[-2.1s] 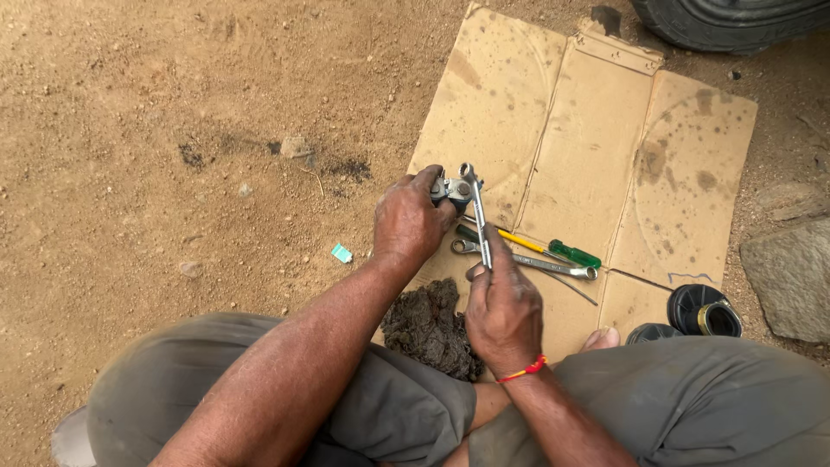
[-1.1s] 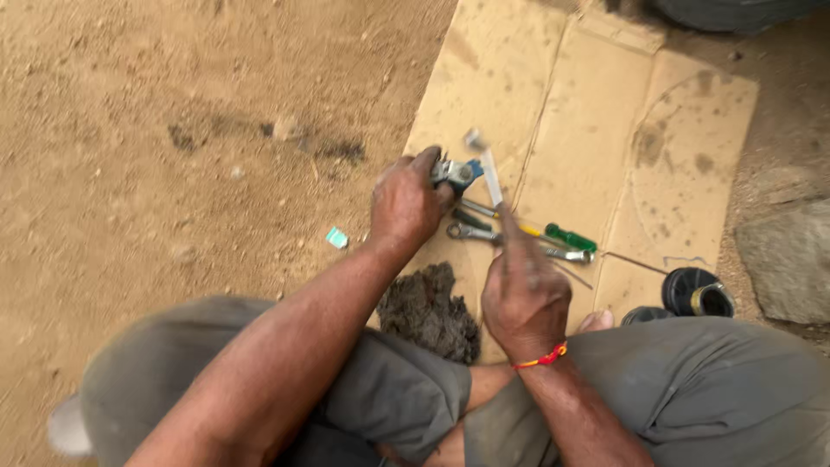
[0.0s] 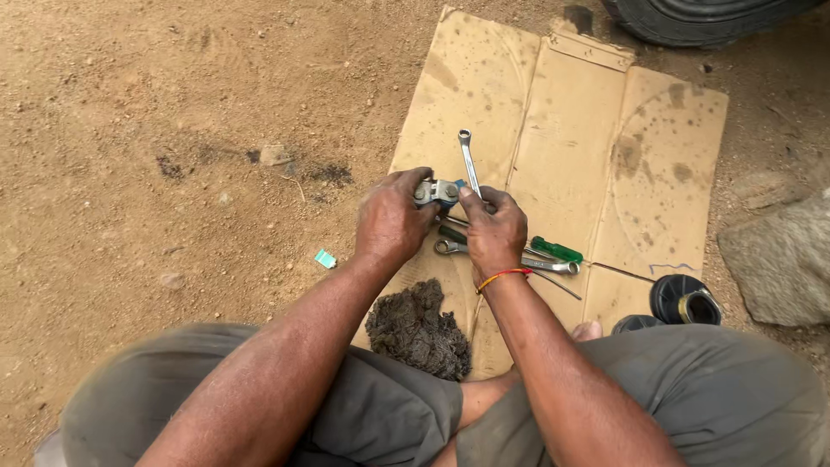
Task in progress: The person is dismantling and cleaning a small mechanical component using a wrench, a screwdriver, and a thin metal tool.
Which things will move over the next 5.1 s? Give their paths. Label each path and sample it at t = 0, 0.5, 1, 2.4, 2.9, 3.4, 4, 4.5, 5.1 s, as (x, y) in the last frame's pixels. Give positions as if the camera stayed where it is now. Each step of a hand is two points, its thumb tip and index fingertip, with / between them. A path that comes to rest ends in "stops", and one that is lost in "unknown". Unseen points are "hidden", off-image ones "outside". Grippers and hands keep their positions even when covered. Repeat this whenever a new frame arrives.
small silver ring wrench: (473, 182) (447, 181) (439, 183) (447, 182) (445, 184) (444, 189) stops
left hand: (436, 212)/(425, 174) (422, 211)/(427, 169) (422, 203)/(420, 175) (443, 230)/(412, 202) (441, 226)/(411, 198) (438, 225)/(416, 197) (429, 211)/(415, 182) stops
right hand: (466, 195)/(474, 197) (443, 198)/(452, 185) (439, 204)/(445, 188) (455, 190)/(461, 194) (452, 201)/(452, 201) (456, 200)/(448, 200) (450, 202)/(448, 210) (439, 206)/(442, 216) (436, 208)/(440, 219)

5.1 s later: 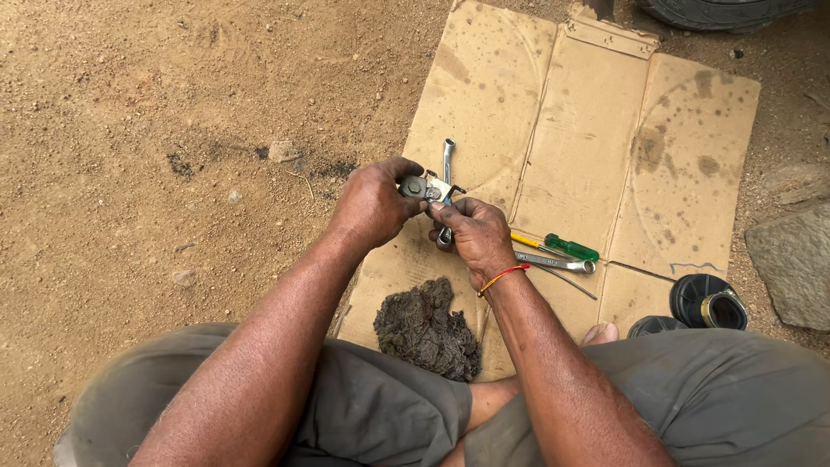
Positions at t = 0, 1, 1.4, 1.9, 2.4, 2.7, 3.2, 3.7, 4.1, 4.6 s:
small silver ring wrench: (447, 189) (482, 177) (598, 84) (478, 150) (458, 173) (446, 176) (454, 177) (481, 148) (469, 165) (482, 154)
blue and brass fuel tap with mounting bracket: (438, 192) (466, 206) (427, 192) (419, 189) (418, 188) (408, 188) (412, 184) (411, 190) (416, 181) (415, 193)
blue and brass fuel tap: (412, 188) (407, 205) (422, 251) stops
left hand: (425, 206)/(415, 174) (421, 214)/(416, 183) (413, 161)/(420, 154) (402, 149)/(444, 162) (395, 160)/(429, 163) (393, 160)/(426, 171) (400, 155)/(435, 171) (399, 153)/(430, 154) (440, 186)/(441, 157) (434, 176)/(451, 173)
right hand: (436, 205)/(440, 217) (491, 201)/(493, 194) (646, 152)/(652, 117) (510, 183)/(504, 187) (492, 197)/(495, 202) (482, 196)/(487, 203) (488, 193)/(496, 208) (495, 185)/(499, 183) (494, 189)/(488, 182) (510, 186)/(492, 167)

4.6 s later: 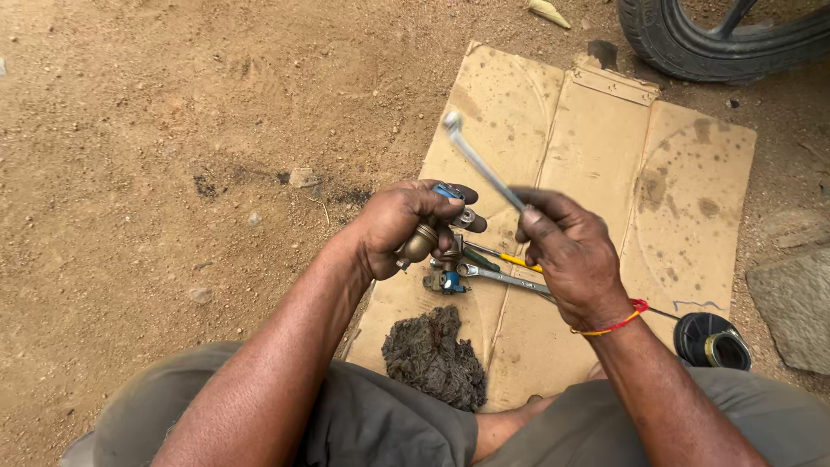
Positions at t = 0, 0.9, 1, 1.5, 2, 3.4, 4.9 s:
small silver ring wrench: (498, 184) (526, 182) (526, 181) (504, 217) (493, 206) stops
large silver ring wrench: (524, 284) (524, 284) (524, 284) (524, 284) (524, 284) (520, 284) (501, 245)
blue and brass fuel tap with mounting bracket: (433, 218) (427, 210) (426, 214) (424, 212) (469, 246) (456, 234) (443, 236)
left hand: (453, 202)/(468, 201) (429, 187)/(447, 190) (428, 190)/(443, 191) (415, 183)/(432, 187) (469, 274)/(487, 174) (460, 256)/(471, 174) (442, 268)/(465, 163)
right hand: (525, 214)/(508, 196) (548, 210)/(535, 201) (547, 209)/(533, 199) (518, 228)/(509, 217) (509, 219)/(499, 217) (488, 286)/(498, 266) (476, 223)/(464, 226)

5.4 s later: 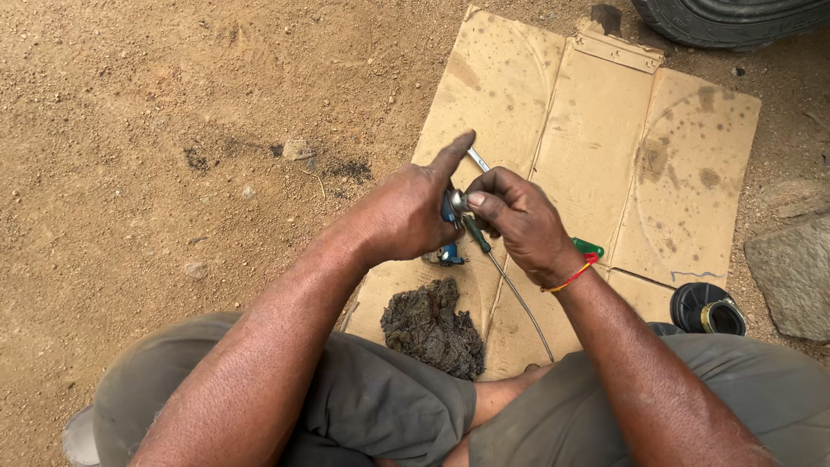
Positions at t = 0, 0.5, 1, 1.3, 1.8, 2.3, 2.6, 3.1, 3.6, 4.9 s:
large silver ring wrench: (485, 215) (480, 221) (490, 277) (482, 223) (489, 230) (481, 228) (551, 199) (525, 184) (590, 153) (544, 160)
blue and brass fuel tap with mounting bracket: (450, 208) (448, 213) (447, 214) (446, 222) (455, 211) (455, 213) (451, 217) (415, 215) (459, 199) (471, 201)
left hand: (449, 231)/(457, 132) (444, 231)/(464, 124) (450, 225)/(464, 120) (442, 233)/(466, 130) (447, 229)/(460, 132) (448, 216)/(474, 120) (436, 230)/(462, 154) (414, 234)/(409, 176) (459, 223)/(471, 132) (482, 218)/(484, 115)
right hand: (468, 190)/(466, 199) (469, 202)/(466, 213) (463, 202)/(458, 214) (461, 210)/(464, 209) (467, 199)/(466, 208) (465, 198)/(463, 197) (617, 119)/(565, 130) (504, 184)/(507, 198) (570, 141)/(551, 141) (547, 146)/(532, 148)

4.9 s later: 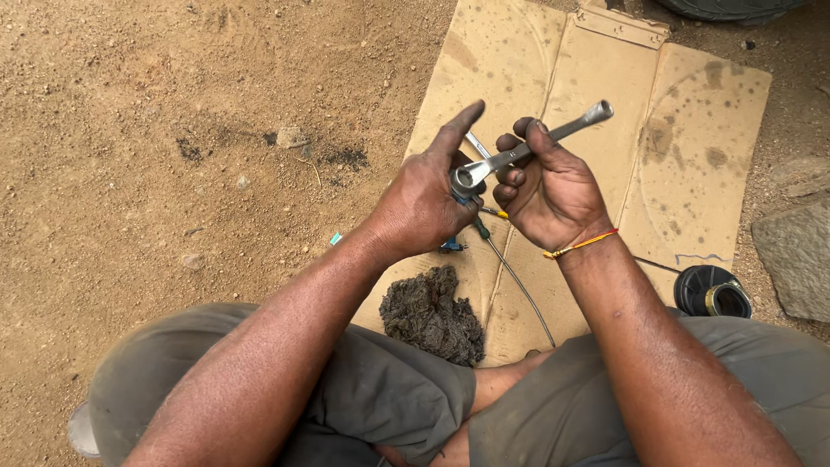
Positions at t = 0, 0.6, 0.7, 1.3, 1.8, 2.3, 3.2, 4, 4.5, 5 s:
large silver ring wrench: (536, 144) (526, 171) (516, 186) (492, 203) (528, 194) (514, 191) (514, 191) (514, 191) (514, 191) (519, 201)
blue and brass fuel tap with mounting bracket: (463, 188) (420, 144) (417, 146) (418, 157) (397, 169) (441, 191) (480, 189) (441, 226) (445, 217) (430, 175)
left hand: (475, 205)/(475, 96) (428, 159)/(391, 80) (425, 163)/(393, 81) (443, 164)/(412, 103) (392, 112)/(394, 119) (459, 144)/(449, 145) (474, 155)/(453, 121) (429, 254)/(415, 249) (441, 214)/(432, 227) (453, 205)/(437, 187)
right hand: (544, 128)/(528, 131) (489, 164)/(481, 141) (478, 173)/(473, 149) (435, 184)/(423, 166) (528, 194)/(520, 184) (422, 217)/(454, 199) (455, 197)/(478, 192) (450, 225)/(454, 215) (456, 237)/(455, 229) (521, 162)/(537, 145)

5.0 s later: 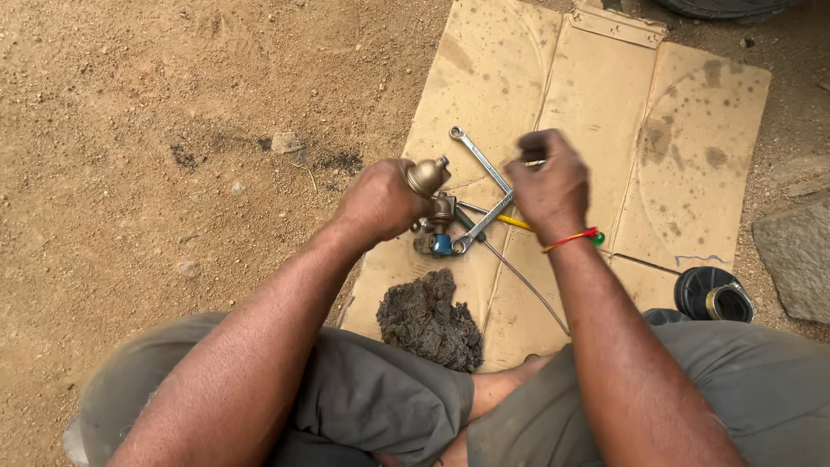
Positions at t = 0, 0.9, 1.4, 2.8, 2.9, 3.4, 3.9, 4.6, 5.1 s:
small silver ring wrench: (490, 169) (490, 169) (490, 169) (484, 201) (479, 212) (472, 220) (463, 216) (490, 224) (461, 235)
large silver ring wrench: (504, 204) (519, 200) (554, 184) (555, 210) stops
blue and brass fuel tap with mounting bracket: (420, 180) (410, 169) (382, 172) (413, 157) (413, 159) (413, 164) (413, 167) (454, 267) (427, 201)
left hand: (444, 210)/(428, 192) (409, 189)/(398, 175) (370, 188)/(369, 175) (430, 183)/(409, 152) (415, 181)/(404, 155) (404, 173)/(403, 152) (418, 161)/(401, 165) (452, 302)/(459, 283) (432, 209)/(409, 211)
right hand: (510, 165)/(526, 147) (519, 190)/(551, 168) (549, 179)/(554, 165) (487, 209)/(482, 186) (484, 210)/(472, 189) (481, 221)/(466, 205) (460, 233)/(458, 194) (486, 213)/(490, 211) (491, 250)/(490, 235)

